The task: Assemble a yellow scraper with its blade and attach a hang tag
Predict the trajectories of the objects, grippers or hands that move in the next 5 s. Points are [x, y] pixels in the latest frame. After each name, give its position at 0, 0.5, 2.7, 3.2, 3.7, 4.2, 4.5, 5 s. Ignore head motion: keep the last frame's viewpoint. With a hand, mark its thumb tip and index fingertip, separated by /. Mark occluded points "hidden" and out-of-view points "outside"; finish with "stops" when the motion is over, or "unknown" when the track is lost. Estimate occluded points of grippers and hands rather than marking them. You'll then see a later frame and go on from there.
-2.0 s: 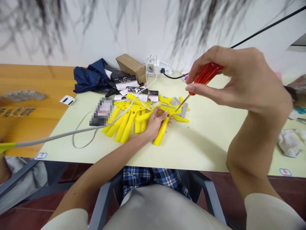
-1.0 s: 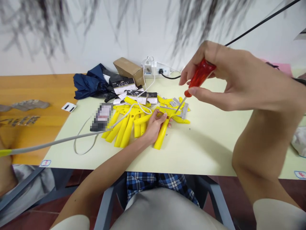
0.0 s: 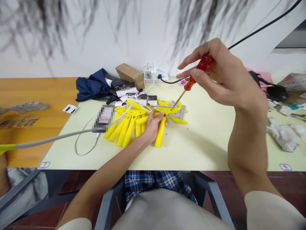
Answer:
red-handled screwdriver: [193, 79] [193, 77] [208, 61] [148, 92] [234, 98] [216, 146] [221, 132] [210, 93]
yellow scraper with blade: [162, 125] [161, 124] [165, 126] [164, 127] [163, 123] [177, 94] [179, 104] [179, 114]
black and white hang tag: hidden hidden hidden [142, 92] [198, 93] [186, 124] [181, 124] [176, 96]
left hand: [168, 112]/[159, 113] [166, 111]/[158, 113] [170, 113]/[168, 118] [169, 115]/[169, 121] [167, 109]/[164, 115] [181, 86]/[175, 74] [190, 105]/[178, 69] [181, 104]/[178, 88]
right hand: [186, 84]/[187, 69] [189, 83]/[187, 56] [182, 73]/[190, 73] [144, 98]/[151, 95] [217, 100]/[215, 95] [214, 145]/[199, 135] [208, 128]/[204, 122] [195, 89]/[200, 91]

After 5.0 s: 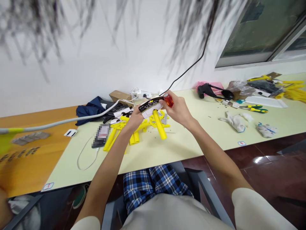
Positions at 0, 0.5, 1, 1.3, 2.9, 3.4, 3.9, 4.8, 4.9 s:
red-handled screwdriver: [169, 102] [164, 80] [164, 84] [156, 92] [174, 82] [198, 94] [197, 95] [157, 112] [157, 112]
yellow scraper with blade: [156, 118] [154, 97] [149, 89] [143, 88] [155, 97] [190, 109] [188, 108] [186, 107] [186, 107]
black and white hang tag: [151, 106] [148, 91] [143, 85] [143, 80] [152, 86] [187, 100] [186, 101] stops
left hand: [155, 110]/[153, 101] [148, 88]/[149, 91] [141, 78]/[140, 81] [130, 75]/[133, 71] [149, 87]/[146, 81] [153, 128]/[155, 129] [119, 151]/[123, 150] [146, 123]/[146, 124] [147, 124]/[146, 124]
right hand: [160, 101]/[164, 101] [155, 84]/[158, 80] [150, 91]/[155, 86] [146, 99]/[155, 98] [158, 87]/[169, 87] [191, 98]/[193, 97] [189, 96]/[194, 96] [159, 122]/[158, 116] [158, 122]/[159, 116]

